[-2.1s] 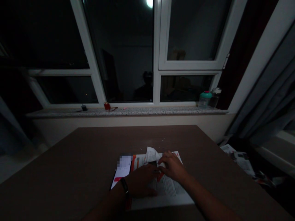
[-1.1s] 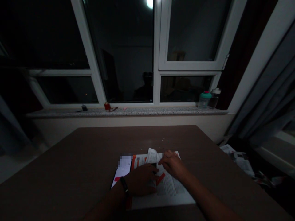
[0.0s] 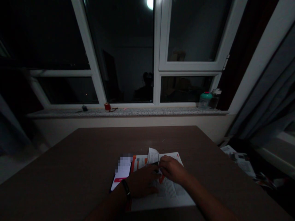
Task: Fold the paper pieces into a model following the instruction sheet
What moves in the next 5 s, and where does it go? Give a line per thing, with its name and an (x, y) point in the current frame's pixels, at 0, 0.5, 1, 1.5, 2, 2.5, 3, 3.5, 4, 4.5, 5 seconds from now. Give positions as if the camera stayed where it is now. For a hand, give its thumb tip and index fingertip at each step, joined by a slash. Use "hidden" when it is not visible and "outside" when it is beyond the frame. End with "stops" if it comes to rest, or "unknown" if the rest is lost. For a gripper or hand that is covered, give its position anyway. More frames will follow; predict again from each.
folded printed paper model: (156, 163) (153, 166) (152, 167) (152, 166) (151, 166) (151, 165) (150, 166) (149, 167) (149, 167) (153, 163) (155, 162)
left hand: (158, 194)/(163, 178) (148, 167)/(147, 160) (147, 167)/(146, 162) (149, 166)/(148, 160) (145, 165)/(146, 161) (146, 165)/(146, 159) (143, 165)/(145, 158) (143, 165)/(146, 156) (143, 165)/(145, 157) (147, 165)/(146, 163) (152, 168)/(153, 165)
right hand: (163, 169)/(159, 171) (161, 174)/(158, 173) (158, 177)/(153, 173) (155, 174)/(153, 171) (155, 176)/(152, 173) (155, 175)/(152, 172) (153, 178)/(151, 175) (153, 178)/(151, 176) (153, 180)/(151, 178) (158, 173)/(155, 171) (159, 173)/(155, 169)

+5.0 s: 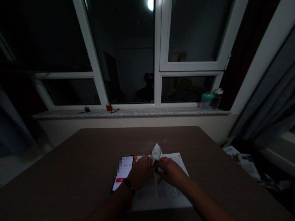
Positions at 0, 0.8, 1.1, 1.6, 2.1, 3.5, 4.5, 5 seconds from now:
folded printed paper model: (156, 162) (157, 164) (158, 164) (153, 166) (151, 169) (154, 162) (157, 163) (157, 163)
left hand: (153, 169)/(154, 166) (156, 185)/(160, 167) (158, 182)/(158, 169) (148, 166)/(146, 156) (145, 165)/(146, 162) (148, 164)/(148, 161) (156, 182)/(158, 167) (157, 185)/(159, 166)
right hand: (160, 173)/(156, 169) (165, 167)/(158, 168) (164, 167)/(157, 168) (162, 175)/(157, 175) (158, 178)/(158, 180) (161, 173)/(155, 168) (163, 168)/(159, 169) (164, 168)/(159, 169)

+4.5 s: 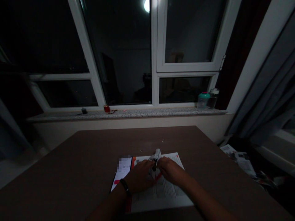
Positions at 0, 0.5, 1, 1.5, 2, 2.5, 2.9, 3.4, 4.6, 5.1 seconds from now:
left hand: (155, 182)/(156, 167) (156, 186)/(158, 166) (156, 191)/(161, 168) (154, 189)/(160, 171) (156, 194)/(161, 172) (156, 198)/(161, 171) (156, 200)/(161, 172) (157, 194)/(162, 171) (157, 207)/(162, 176) (158, 204)/(162, 174)

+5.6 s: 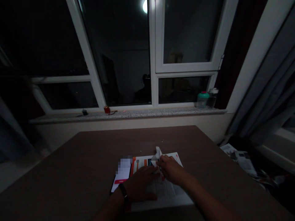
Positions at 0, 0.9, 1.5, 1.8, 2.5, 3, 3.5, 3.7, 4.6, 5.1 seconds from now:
left hand: (158, 205)/(162, 175) (157, 204)/(162, 175) (155, 193)/(162, 174) (154, 188)/(158, 171) (153, 190)/(157, 171) (159, 205)/(164, 183) (155, 183)/(157, 175) (146, 166)/(147, 167) (154, 189)/(158, 174) (157, 199)/(159, 174)

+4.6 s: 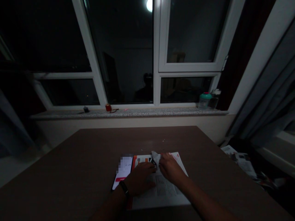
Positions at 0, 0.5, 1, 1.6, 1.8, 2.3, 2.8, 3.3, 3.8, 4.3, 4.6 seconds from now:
left hand: (154, 187)/(158, 172) (157, 197)/(160, 173) (158, 197)/(160, 172) (157, 193)/(159, 171) (157, 193)/(159, 171) (158, 198)/(159, 173) (156, 189)/(156, 174) (153, 184)/(155, 169) (149, 175)/(152, 164) (152, 174)/(154, 172) (151, 179)/(156, 169)
right hand: (161, 165)/(160, 166) (160, 168)/(159, 165) (161, 169)/(159, 164) (161, 168)/(160, 166) (160, 168)/(160, 166) (161, 170)/(159, 166) (165, 165)/(160, 165) (164, 165)/(160, 166) (162, 171)/(156, 170) stops

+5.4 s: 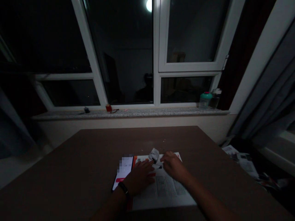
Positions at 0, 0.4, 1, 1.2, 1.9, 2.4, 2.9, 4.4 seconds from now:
left hand: (152, 181)/(156, 169) (153, 180)/(154, 170) (157, 184)/(157, 171) (157, 184)/(157, 174) (156, 181)/(156, 176) (157, 181)/(155, 179) (157, 183)/(158, 173) (157, 182)/(158, 171)

